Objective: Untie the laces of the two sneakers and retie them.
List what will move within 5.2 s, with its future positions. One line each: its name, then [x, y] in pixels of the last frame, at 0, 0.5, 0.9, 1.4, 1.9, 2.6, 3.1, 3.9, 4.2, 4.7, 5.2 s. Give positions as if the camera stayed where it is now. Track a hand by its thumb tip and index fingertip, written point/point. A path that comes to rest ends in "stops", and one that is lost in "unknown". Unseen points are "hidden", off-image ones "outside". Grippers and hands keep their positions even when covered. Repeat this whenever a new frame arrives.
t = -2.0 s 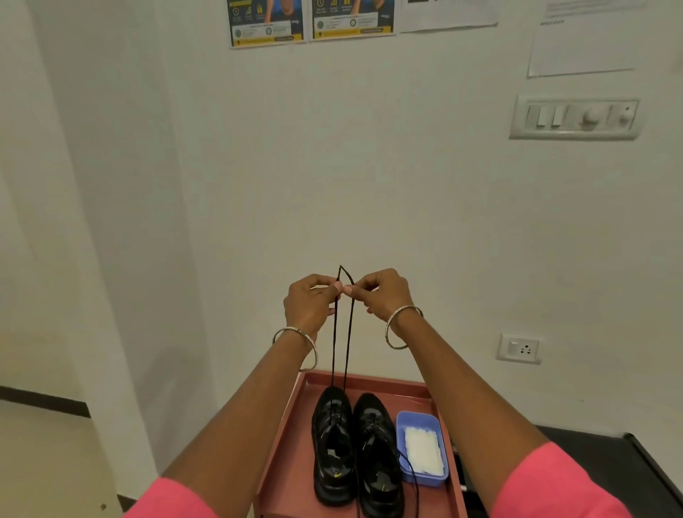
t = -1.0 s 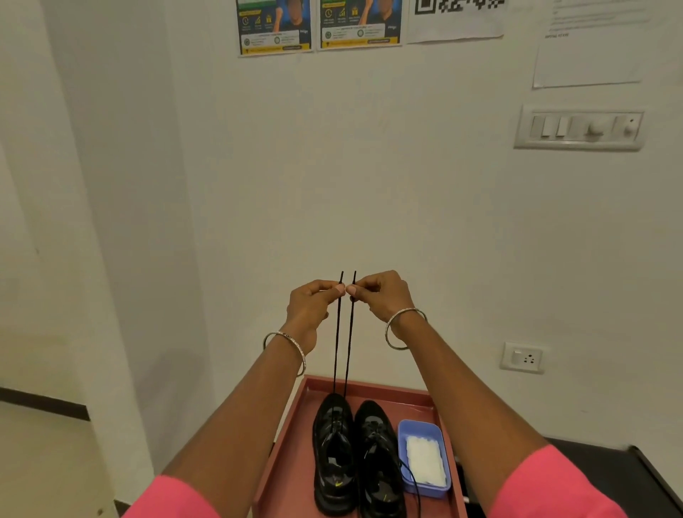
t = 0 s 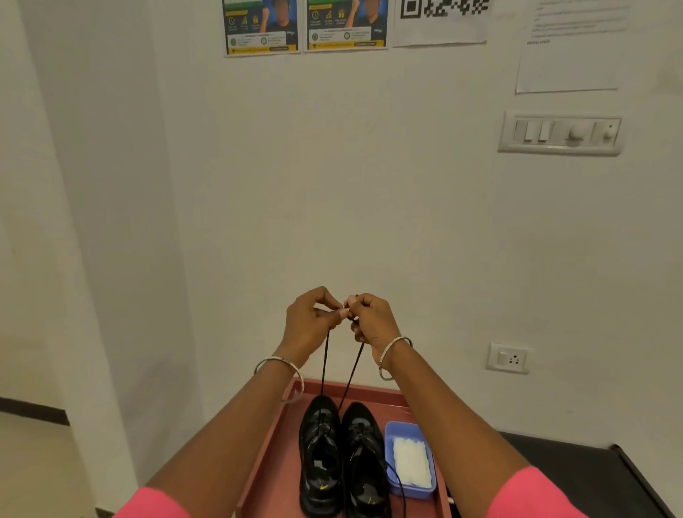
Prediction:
black shoelace: [339, 361] [339, 359] [327, 341] [335, 381] [325, 422] [322, 436] [321, 435] [320, 436] [319, 423] [320, 431] [322, 417]
left hand: [346, 310]/[338, 312] [333, 303]/[327, 307] [314, 300]/[313, 302] [277, 313]/[278, 315] [233, 387]/[222, 382] [310, 439]/[312, 438] [307, 430]/[307, 434] [308, 428]/[308, 440] [308, 408]/[314, 418] [300, 419]/[306, 416] [318, 414]/[319, 411]
right hand: [350, 299]/[345, 311] [344, 298]/[348, 309] [349, 306]/[348, 314] [408, 343]/[409, 345] [418, 423]/[423, 435] [338, 446]/[343, 446] [334, 439]/[334, 441] [329, 439]/[333, 444] [329, 407]/[325, 418] [338, 411]/[332, 418] [330, 414]/[323, 409]

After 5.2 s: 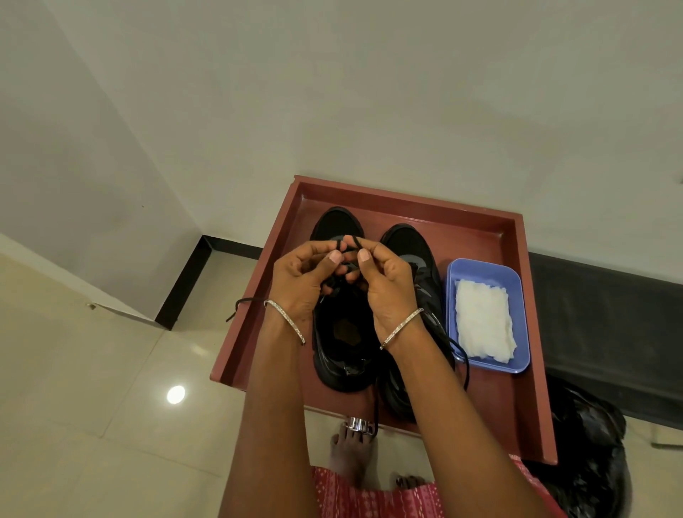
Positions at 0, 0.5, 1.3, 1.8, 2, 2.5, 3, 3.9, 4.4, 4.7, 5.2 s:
black shoelace: [346, 258] [348, 263] [356, 268] [352, 265] [348, 265] [339, 268] [342, 279] [345, 285] [344, 290] [345, 286] [325, 282]
left hand: [338, 256]/[340, 248] [342, 256]/[336, 253] [353, 275]/[348, 268] [347, 266]/[338, 264] [340, 263]/[335, 265] [335, 259]/[338, 265] [319, 257]/[311, 264] [322, 253]/[315, 261] [325, 295]/[325, 282] [328, 257]/[332, 276] [316, 269]/[322, 284]
right hand: [361, 254]/[348, 243] [353, 260]/[354, 254] [364, 247]/[355, 263] [356, 245]/[355, 249] [365, 268]/[356, 253] [343, 268]/[345, 258] [377, 274]/[371, 283] [368, 292]/[364, 306] [373, 278]/[374, 288] [371, 285]/[368, 279] [329, 282]/[335, 276]

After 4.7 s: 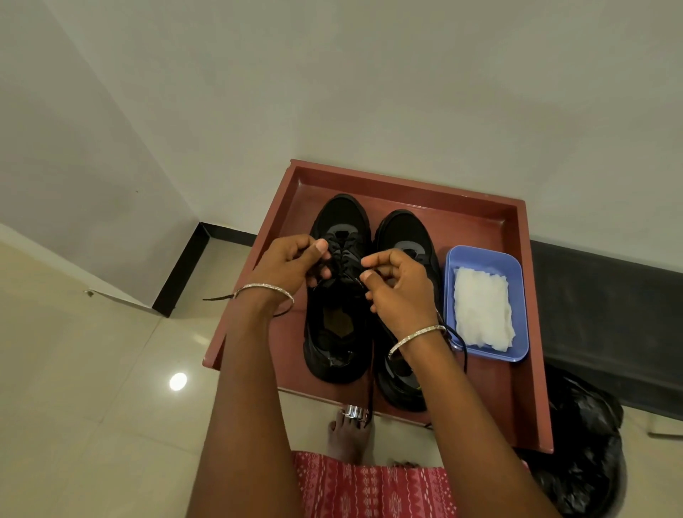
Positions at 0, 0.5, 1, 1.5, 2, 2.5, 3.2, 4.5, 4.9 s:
black sneaker: [338, 288] [338, 288] [338, 288] [338, 288] [338, 288] [338, 288] [346, 263] [343, 264] [575, 268]
black sneaker: [406, 301] [406, 301] [406, 301] [406, 301] [406, 301] [406, 301] [408, 303] [415, 280] [603, 295]
black shoelace: [341, 273] [321, 269] [330, 270] [335, 262] [335, 262] [335, 262] [335, 262] [337, 229] [520, 214]
left hand: [323, 242]/[327, 262] [310, 255]/[317, 271] [317, 280]/[311, 299] [300, 308]/[276, 328] [366, 386]/[371, 392] [482, 216]/[485, 219] [390, 297]/[374, 278] [318, 308]/[306, 281] [550, 317]/[527, 273]
right hand: [367, 271]/[364, 265] [324, 268]/[330, 262] [340, 249]/[343, 254] [384, 315]/[383, 295] [484, 429]/[468, 420] [573, 234]/[553, 227] [434, 301]/[438, 294] [459, 334]/[468, 324] outside

